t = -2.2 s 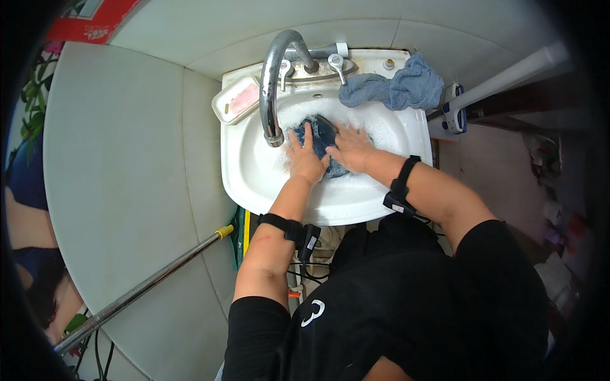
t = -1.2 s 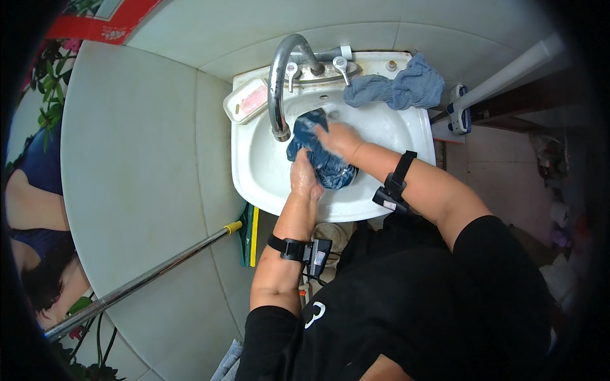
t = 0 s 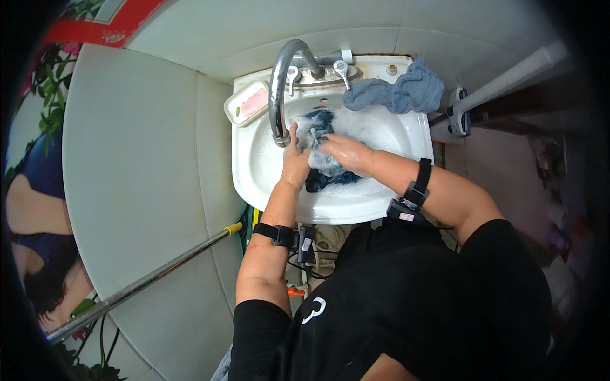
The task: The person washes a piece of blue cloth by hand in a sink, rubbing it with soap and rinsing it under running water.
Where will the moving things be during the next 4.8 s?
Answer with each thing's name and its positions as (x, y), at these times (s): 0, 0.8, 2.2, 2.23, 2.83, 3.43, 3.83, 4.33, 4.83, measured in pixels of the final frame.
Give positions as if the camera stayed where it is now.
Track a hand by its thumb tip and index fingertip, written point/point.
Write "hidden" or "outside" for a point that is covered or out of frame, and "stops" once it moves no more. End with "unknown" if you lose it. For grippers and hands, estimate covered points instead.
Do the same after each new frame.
dark blue cloth: (322, 157) (358, 146) (377, 153) (376, 152) (386, 205) (385, 87) (328, 162) (328, 147) (331, 145)
left hand: (312, 146)/(305, 128) (350, 188)/(351, 181) (313, 144)/(310, 140) (315, 144)/(311, 141) (420, 148)/(408, 121) (346, 139)/(333, 119) (296, 155)/(313, 153) (261, 167)/(270, 160) (250, 179)/(243, 179)
right hand: (320, 149)/(316, 148) (409, 80)/(404, 94) (448, 143)/(442, 116) (447, 140)/(442, 119) (373, 166)/(360, 122) unknown

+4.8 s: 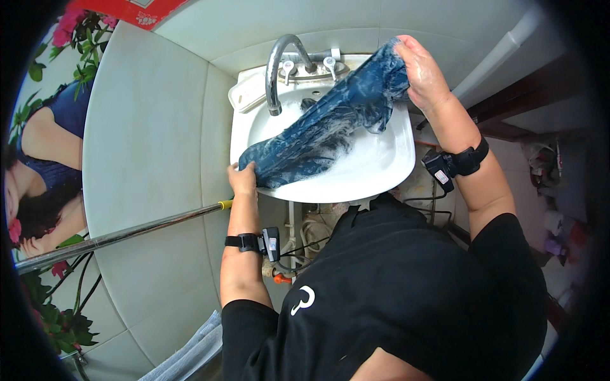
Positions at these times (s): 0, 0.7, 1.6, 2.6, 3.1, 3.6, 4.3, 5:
dark blue cloth: (324, 124) (328, 132) (323, 137) (334, 134) (305, 138) (303, 135) (303, 138) (316, 144)
left hand: (251, 157)/(244, 158) (302, 123)/(316, 126) (284, 130)/(294, 121) (297, 124)/(315, 129) (321, 132)/(332, 127) (307, 131)/(317, 125) (312, 139)/(324, 137) (361, 154)/(362, 156)
right hand: (392, 49)/(385, 48) (355, 87)/(359, 82) (353, 142)/(350, 132) (335, 97)/(334, 89) (317, 122)/(322, 132) (322, 119)/(322, 106) (310, 147)/(318, 145) (332, 140)/(327, 123)

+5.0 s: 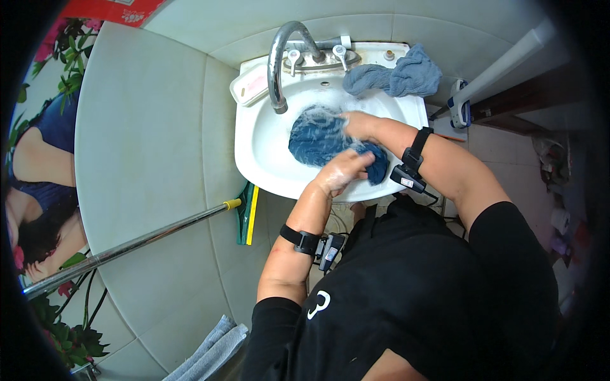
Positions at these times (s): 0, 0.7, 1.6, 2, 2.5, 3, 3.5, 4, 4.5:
dark blue cloth: (322, 141) (325, 140) (332, 134) (330, 135) (324, 148) (347, 161) (337, 178) (294, 237) (296, 212)
left hand: (370, 153)/(371, 154) (310, 135)/(318, 129) (307, 130)/(328, 132) (300, 131)/(321, 132) (285, 136)/(300, 129) (340, 149)/(307, 117) (294, 127)/(306, 123) (322, 135)/(317, 119) (276, 133)/(275, 120)
right hand: (339, 137)/(333, 117) (344, 163)/(352, 165) (308, 189)/(314, 183) (319, 185)/(328, 182) (337, 121)/(338, 124) (338, 91)/(332, 87) (381, 83)/(384, 80) (332, 136)/(330, 129) (370, 113)/(356, 99)

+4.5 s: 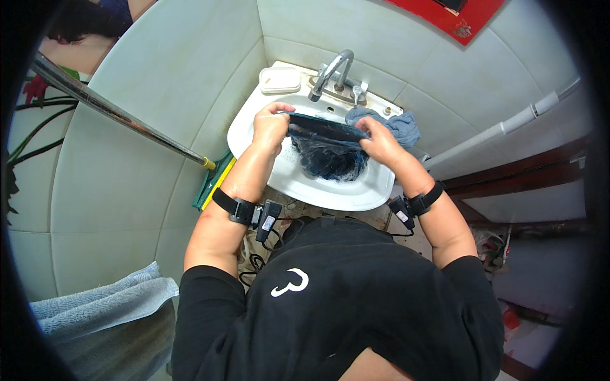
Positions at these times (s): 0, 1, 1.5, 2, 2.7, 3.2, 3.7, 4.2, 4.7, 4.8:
dark blue cloth: (328, 146) (303, 128) (321, 137) (312, 118) (312, 118) (312, 118) (324, 111) (317, 111) (343, 132) (344, 136)
light blue-gray towel: (395, 127) (395, 127) (378, 123) (365, 141) (315, 152) (315, 163) (321, 166) (309, 165) (315, 159) (316, 156)
left hand: (289, 118)/(294, 109) (316, 136)/(328, 139) (294, 128)/(296, 132) (351, 144)/(336, 135) (311, 165)/(301, 137) (292, 123)/(287, 135) (319, 182)/(310, 148) (300, 157)/(298, 157) (317, 178)/(324, 169) (323, 181)/(323, 152)
right hand: (362, 139)/(357, 125) (308, 166)/(311, 160) (371, 125)/(377, 115) (391, 101)/(383, 101) (321, 154)/(325, 139) (337, 129)/(342, 139) (326, 170)/(329, 161) (321, 153)/(324, 151) (317, 134)/(323, 134) (318, 145)/(321, 147)

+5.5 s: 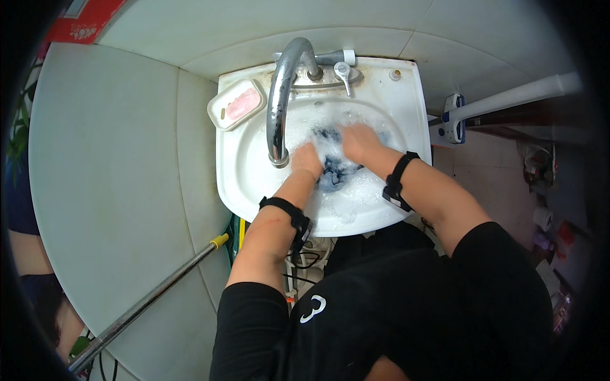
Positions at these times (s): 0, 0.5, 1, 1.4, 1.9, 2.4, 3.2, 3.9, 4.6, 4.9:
dark blue cloth: (334, 162) (338, 159) (330, 171) (339, 174) (352, 170) (344, 161) (333, 156) (286, 177) stops
light blue-gray towel: (330, 178) (328, 149) (366, 158) (323, 145) (337, 153) (359, 138) (281, 170) (323, 122) (354, 141) (344, 139)
left hand: (315, 158)/(312, 151) (331, 182)/(327, 155) (326, 199)/(315, 157) (311, 155)/(309, 154) (332, 188)/(341, 167) (332, 180)/(331, 148) (309, 162)/(304, 139) (296, 135)/(325, 133) (323, 107)/(323, 105) (322, 114)/(308, 105)
right hand: (348, 141)/(344, 134) (352, 159)/(353, 143) (341, 195)/(332, 166) (335, 154)/(332, 142) (321, 123)/(333, 125) (350, 178)/(343, 149) (361, 130)/(360, 125) (325, 119)/(312, 103) (340, 169)/(320, 151) (343, 140)/(318, 115)

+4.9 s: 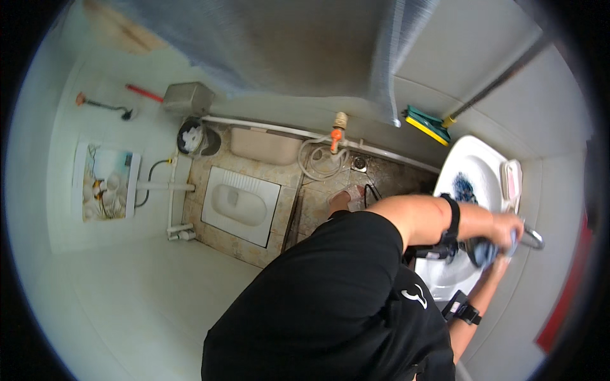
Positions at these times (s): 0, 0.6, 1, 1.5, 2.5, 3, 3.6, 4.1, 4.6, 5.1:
light blue-gray towel: (488, 250) (475, 252) (474, 225) (483, 227) (480, 222) (472, 211) (469, 247) (484, 263) (487, 263) (458, 252)
left hand: (508, 243)/(514, 237) (482, 234)/(478, 234) (478, 230)/(476, 217) (468, 245)/(466, 227) (475, 209)/(474, 220) (473, 221)/(468, 220) (479, 232)/(473, 234) (483, 254)/(495, 249) (500, 208)/(505, 204) (454, 203)/(453, 206)
right hand: (493, 251)/(503, 238) (491, 254)/(492, 245) (479, 242)/(477, 232) (495, 247)/(498, 237) (474, 233)/(489, 236) (472, 231)/(463, 219) (468, 247)/(464, 247) (494, 276)/(492, 266) (506, 306)/(503, 295) (461, 294)/(463, 290)

